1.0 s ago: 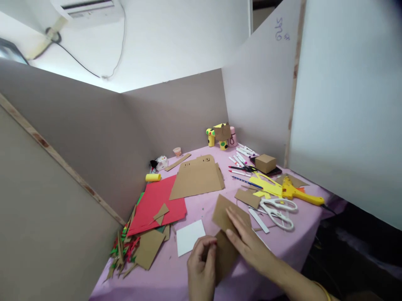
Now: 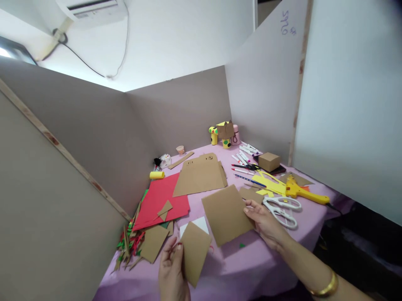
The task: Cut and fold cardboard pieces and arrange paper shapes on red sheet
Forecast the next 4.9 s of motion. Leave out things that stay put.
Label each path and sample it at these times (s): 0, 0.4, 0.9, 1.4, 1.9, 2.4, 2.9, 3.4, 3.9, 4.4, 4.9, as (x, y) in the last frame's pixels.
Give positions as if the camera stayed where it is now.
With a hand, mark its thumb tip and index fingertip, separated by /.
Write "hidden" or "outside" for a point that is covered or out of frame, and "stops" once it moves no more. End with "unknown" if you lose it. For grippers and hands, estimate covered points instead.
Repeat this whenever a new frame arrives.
large cardboard square with green printed side: (227, 215) (221, 217) (220, 222) (214, 228) (222, 230) (221, 221) (220, 220) (221, 219) (221, 224) (222, 216) (224, 221)
small brown cardboard rectangle: (195, 253) (232, 262) (230, 260) (233, 257) (229, 249) (226, 230) (225, 231) (226, 234) (228, 235) (228, 237) (231, 234)
left hand: (184, 241)/(175, 238) (218, 249)/(215, 246) (213, 245)/(199, 238) (216, 246)/(204, 237) (222, 250)/(210, 235) (219, 238)/(216, 230) (220, 238)/(216, 230) (220, 237)/(215, 227) (220, 242)/(214, 233) (224, 244)/(224, 241) (217, 242)/(202, 225)
right hand: (242, 207)/(241, 205) (238, 231)/(234, 224) (242, 224)/(235, 223) (243, 242)/(235, 237) (241, 236)/(238, 233) (240, 228)/(235, 225) (239, 229)/(234, 223) (240, 220)/(238, 227) (242, 230)/(239, 232) (239, 231)/(239, 235) (243, 232)/(237, 228)

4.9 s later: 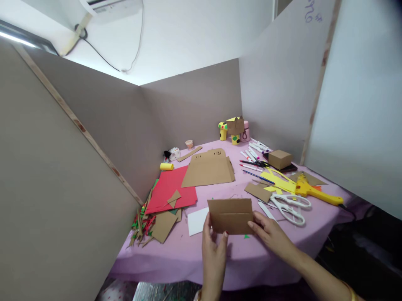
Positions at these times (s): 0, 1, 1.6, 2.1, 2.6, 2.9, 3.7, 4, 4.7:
large cardboard square with green printed side: (230, 211) (240, 200) (238, 200) (235, 202) (230, 202) (228, 203) (227, 204) (227, 204) (228, 195)
small brown cardboard rectangle: (236, 223) (241, 212) (240, 212) (238, 215) (241, 209) (239, 210) hidden hidden hidden
small cardboard rectangle with white side: (197, 221) (201, 220) (202, 226) (217, 222) (234, 218) (232, 218) (233, 221) (232, 221) (230, 225)
left hand: (222, 229)/(208, 213) (198, 220)/(192, 211) (193, 220)/(192, 211) (231, 229)/(235, 220) (233, 217)/(204, 198) (233, 217)/(208, 203) (231, 223)/(222, 211) (226, 222)/(222, 214) (221, 220)/(217, 223)
right hand: (248, 222)/(242, 219) (253, 214)/(252, 213) (252, 214)/(251, 217) (249, 217)/(249, 222) (248, 219)/(244, 220) (249, 228)/(243, 208) (244, 208)/(245, 219) (245, 207)/(246, 219) (240, 213)/(237, 214)

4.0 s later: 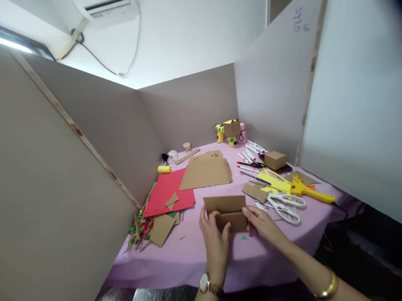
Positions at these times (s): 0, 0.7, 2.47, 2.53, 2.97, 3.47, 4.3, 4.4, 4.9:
large cardboard square with green printed side: (225, 206) (226, 196) (222, 203) (222, 202) (222, 205) (222, 204) (223, 201) (225, 200) (238, 198)
left hand: (224, 223)/(221, 215) (219, 222)/(216, 224) (211, 214)/(213, 210) (211, 213)/(214, 210) (210, 216)/(209, 209) (208, 215)/(207, 209) (215, 216)/(219, 216) (214, 216)/(218, 217) (208, 212)/(212, 216)
right hand: (243, 208)/(244, 220) (238, 215)/(236, 215) (234, 206)/(231, 199) (234, 205)/(231, 199) (235, 207)/(232, 196) (236, 206)/(231, 198) (241, 203)/(233, 202) (242, 200)/(234, 198) (237, 182)/(235, 186)

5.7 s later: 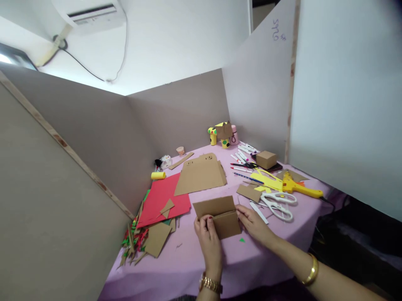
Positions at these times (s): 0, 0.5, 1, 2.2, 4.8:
large cardboard square with green printed side: (215, 207) (215, 207) (217, 219) (218, 214) (217, 220)
left hand: (208, 219)/(212, 218) (210, 218)/(213, 218) (209, 227)/(205, 220) (208, 223)/(197, 215) (209, 230)/(200, 227)
right hand: (235, 211)/(228, 213) (233, 211)/(230, 215) (237, 218)/(228, 217) (235, 214)/(227, 214) (236, 220)/(230, 209)

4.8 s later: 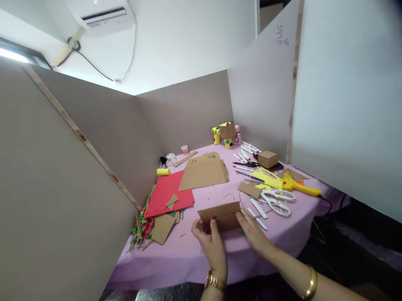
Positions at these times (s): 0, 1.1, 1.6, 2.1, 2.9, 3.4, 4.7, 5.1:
large cardboard square with green printed side: (219, 212) (219, 210) (219, 210) (219, 209) (218, 210) (221, 203) (217, 204) (228, 210)
small brown cardboard rectangle: hidden hidden hidden hidden hidden hidden (228, 213) (237, 221)
left hand: (211, 220)/(203, 218) (210, 221)/(209, 217) (210, 218)/(210, 215) (210, 218)/(210, 214) (210, 217)/(210, 215) (220, 220)/(213, 209) (212, 218)/(206, 209) (206, 221)/(216, 214)

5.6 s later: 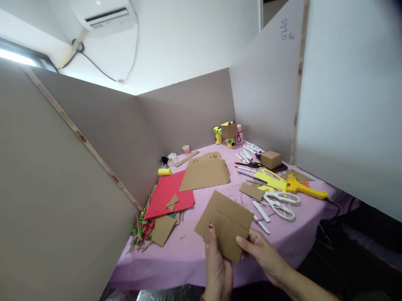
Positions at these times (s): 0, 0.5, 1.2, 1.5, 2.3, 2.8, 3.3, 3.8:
large cardboard square with green printed side: (224, 215) (220, 215) (219, 214) (225, 202) (219, 210) (217, 207) (217, 207) (221, 209)
small brown cardboard rectangle: (237, 226) (235, 219) (232, 211) (231, 207) (232, 221) (229, 219) (228, 219) hidden
small cardboard rectangle with white side: (227, 237) (224, 226) (225, 226) (225, 221) (222, 229) (220, 226) (219, 229) (221, 233)
left hand: (209, 224)/(213, 218) (209, 218)/(207, 211) (210, 217)/(209, 212) (208, 222)/(203, 213) (206, 218)/(209, 214) (204, 214)/(203, 210) (211, 218)/(209, 213) (212, 217)/(220, 212)
right hand: (237, 236)/(235, 240) (239, 226)/(235, 226) (236, 226)/(234, 226) (237, 219)/(233, 221) (232, 229)/(229, 231) (228, 226)/(225, 228) (226, 229)/(224, 232) (231, 246)/(231, 230)

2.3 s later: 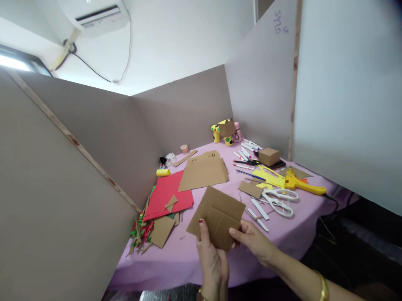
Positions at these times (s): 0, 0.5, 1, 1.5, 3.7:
large cardboard square with green printed side: (217, 210) (214, 207) (215, 207) (219, 209) (222, 166)
small cardboard rectangle with white side: (220, 229) (218, 226) (217, 229) (219, 234) (219, 180)
left hand: (203, 220)/(207, 214) (201, 215)/(201, 210) (208, 219)/(207, 213) (210, 217)/(218, 212) (216, 172)/(212, 170)
right hand: (230, 229)/(227, 231) (226, 226)/(224, 228) (224, 230)/(223, 232) (229, 247)/(229, 230) (227, 176)/(226, 173)

